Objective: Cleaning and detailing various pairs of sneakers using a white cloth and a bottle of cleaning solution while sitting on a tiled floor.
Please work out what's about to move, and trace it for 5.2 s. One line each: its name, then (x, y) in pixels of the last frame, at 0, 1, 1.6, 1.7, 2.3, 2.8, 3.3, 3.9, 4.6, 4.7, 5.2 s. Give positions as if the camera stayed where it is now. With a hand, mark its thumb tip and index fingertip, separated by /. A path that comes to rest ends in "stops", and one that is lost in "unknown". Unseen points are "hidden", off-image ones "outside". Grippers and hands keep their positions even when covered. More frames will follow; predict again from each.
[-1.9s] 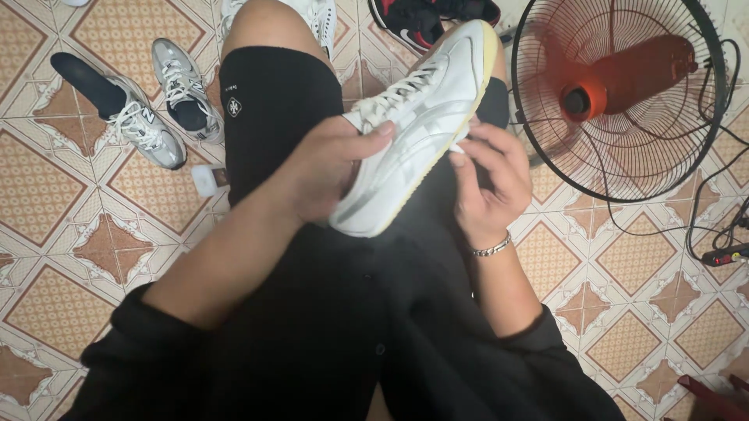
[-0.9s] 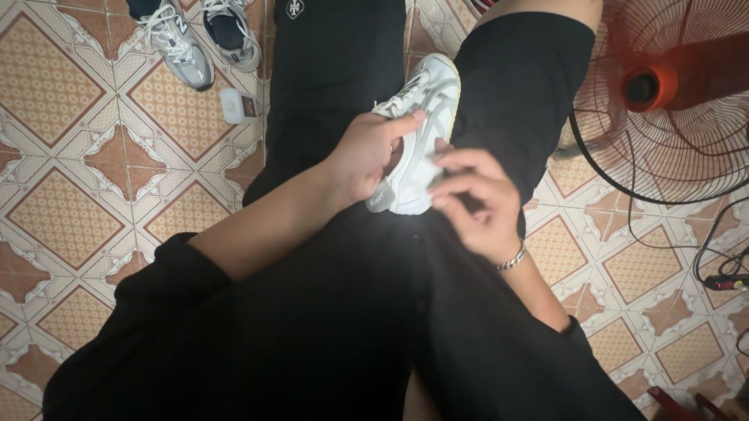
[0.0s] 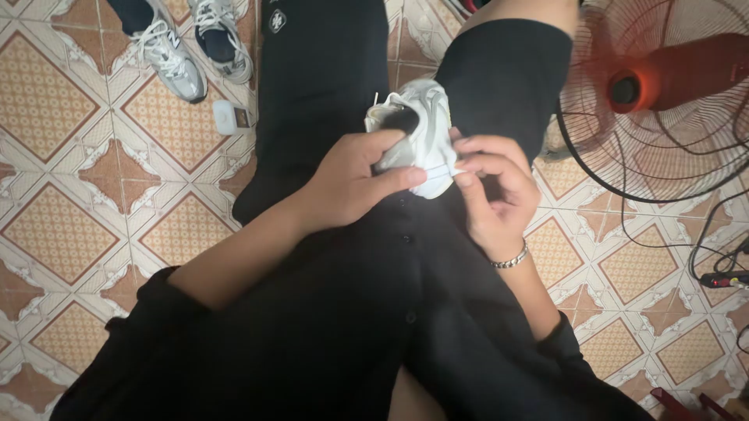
white laced sneaker with silver stripes: (419, 134) (526, 166) (481, 128) (479, 122) (457, 91) (414, 98) (400, 110) (382, 102) outside outside (411, 10)
small white cleaning wad: (454, 171) (611, 175) (511, 113) (487, 120) (499, 98) (408, 164) (425, 134) hidden hidden hidden hidden
left hand: (421, 182)/(408, 176) (634, 112)/(601, 141) (528, 74)/(499, 99) (517, 73)/(485, 92) (485, 51)/(446, 55) (433, 42)/(410, 49) (435, 59)/(416, 59) (424, 116)/(414, 97) (412, 65)/(410, 63) (404, 76)/(404, 78) (386, 92)/(386, 104)
right hand: (453, 172)/(457, 167) (597, 171)/(609, 167) (525, 102)/(531, 101) (498, 114)/(504, 110) (502, 106)/(507, 103) (413, 162)/(414, 156) (425, 142)/(424, 139) (418, 187)/(417, 179) (535, 118)/(538, 115) (521, 116)/(525, 113) (499, 98)/(500, 96)

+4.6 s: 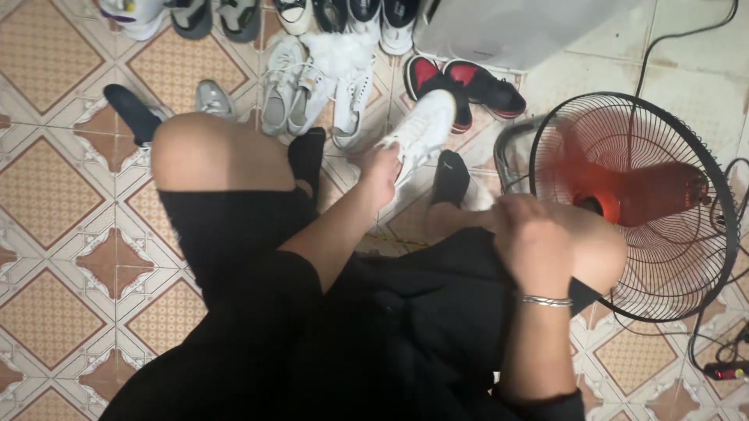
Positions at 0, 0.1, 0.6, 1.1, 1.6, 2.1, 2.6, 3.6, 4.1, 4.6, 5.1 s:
white laced sneaker with silver stripes: (417, 137) (414, 132) (390, 115) (420, 132) stops
white laceless sneaker with yellow trim: (352, 101) (352, 101) (352, 101) (355, 104) (401, 138) (410, 258) (425, 242) (422, 229) (433, 230) (429, 237) (445, 246)
small white cleaning wad: hidden hidden hidden hidden hidden (555, 204) (507, 220) (507, 221) (556, 222) (542, 208) (502, 232)
left hand: (397, 143)/(396, 141) (392, 151)/(392, 152) (378, 158)/(379, 168) (363, 151)/(361, 143) (407, 134)/(405, 126) (348, 268)/(362, 257) (393, 296)/(386, 231) (387, 253)/(397, 217) (426, 293)/(430, 228) (442, 304)/(455, 235) (459, 314)/(475, 246)
right hand: (500, 207)/(503, 203) (488, 204)/(492, 200) (470, 185)/(470, 182) (466, 187)/(465, 183) (508, 158)/(509, 136) (556, 218)/(567, 203) (511, 231)/(517, 212) (511, 229)/(514, 217) (559, 233)/(566, 219) (536, 221)/(549, 207) (507, 234)/(511, 233)

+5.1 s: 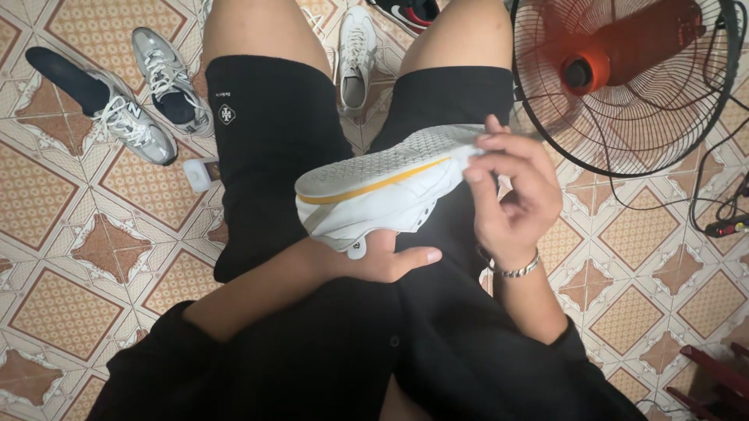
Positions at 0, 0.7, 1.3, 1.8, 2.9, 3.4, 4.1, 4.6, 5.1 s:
white laceless sneaker with yellow trim: (389, 189) (387, 190) (389, 191) (400, 191) (418, 190) (425, 188) (457, 190) (425, 175) (418, 167)
small white cleaning wad: (467, 158) (466, 156) (453, 169) (458, 172) (427, 213) (413, 220) (516, 191) (484, 190) (463, 199)
left hand: (435, 256)/(441, 179) (438, 259)/(442, 182) (441, 258)/(444, 178) (435, 226)/(440, 201) (450, 260)/(458, 245) (455, 244)/(466, 227) (444, 273)/(484, 193) (462, 249)/(462, 181) (451, 240)/(448, 176)
right hand: (472, 160)/(477, 157) (469, 164)/(476, 163) (452, 176)/(461, 172) (456, 185)/(463, 182) (425, 217)/(431, 209) (418, 226)/(428, 218) (524, 206)/(525, 203) (481, 193)/(485, 192) (467, 197)/(474, 197)

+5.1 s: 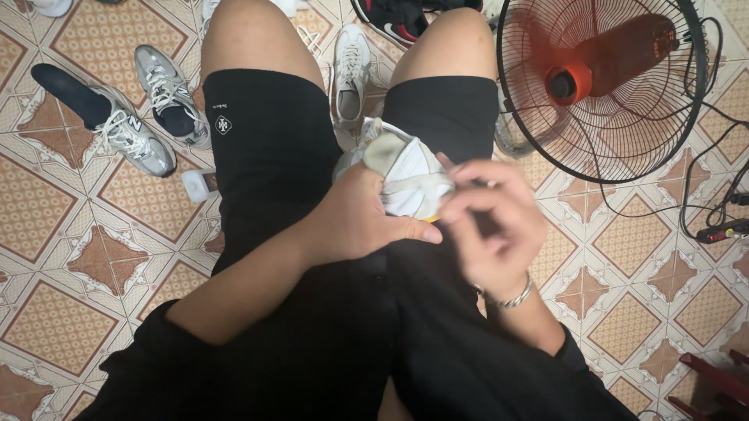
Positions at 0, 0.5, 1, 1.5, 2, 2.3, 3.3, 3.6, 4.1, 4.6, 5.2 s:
white laceless sneaker with yellow trim: (401, 172) (401, 163) (440, 148) (484, 173) (472, 166) (466, 157) (461, 154) (463, 154) (447, 155) stops
small white cleaning wad: (446, 201) (422, 206) (468, 161) (582, 186) (488, 216) (454, 222) (449, 219) (433, 241) (440, 217) (424, 217) (431, 201)
left hand: (437, 240)/(431, 180) (424, 222)/(431, 159) (456, 142)/(466, 139) (476, 208)/(499, 162) (433, 274)/(438, 211) (423, 259)/(428, 207) (423, 260)/(433, 193) (424, 257)/(433, 193) (400, 258)/(413, 201) (403, 260)/(416, 207) (398, 253)/(415, 204)
right hand: (449, 199)/(456, 198) (434, 197)/(439, 195) (470, 161)/(473, 160) (589, 198)/(588, 190) (498, 219)/(498, 216) (450, 225)/(455, 217) (446, 222)/(452, 212) (432, 242)/(435, 233) (438, 226)/(441, 218) (422, 219)/(426, 213) (430, 204)/(436, 200)

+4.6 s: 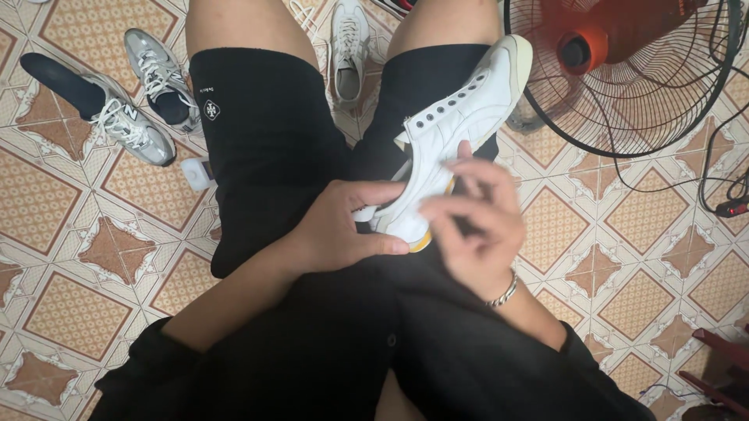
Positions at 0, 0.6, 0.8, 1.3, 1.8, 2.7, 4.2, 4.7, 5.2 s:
white laceless sneaker with yellow trim: (451, 140) (449, 141) (448, 147) (456, 142) (463, 144) (390, 126) (385, 128) stops
small white cleaning wad: (425, 207) (433, 189) (414, 215) (456, 188) (454, 188) (505, 131) (397, 165) (372, 182) (380, 180)
left hand: (404, 252)/(418, 196) (398, 245)/(416, 192) (396, 244)/(413, 197) (427, 218)/(435, 164) (421, 223)/(430, 191) (348, 199)/(365, 186) (385, 209)/(378, 177) stops
right hand: (423, 209)/(427, 204) (432, 193)/(438, 189) (421, 214)/(425, 208) (462, 187)/(467, 185) (457, 186)/(467, 184) (503, 141)/(510, 131) (394, 168)/(397, 161) (382, 181)/(384, 178) (381, 181)/(383, 177)

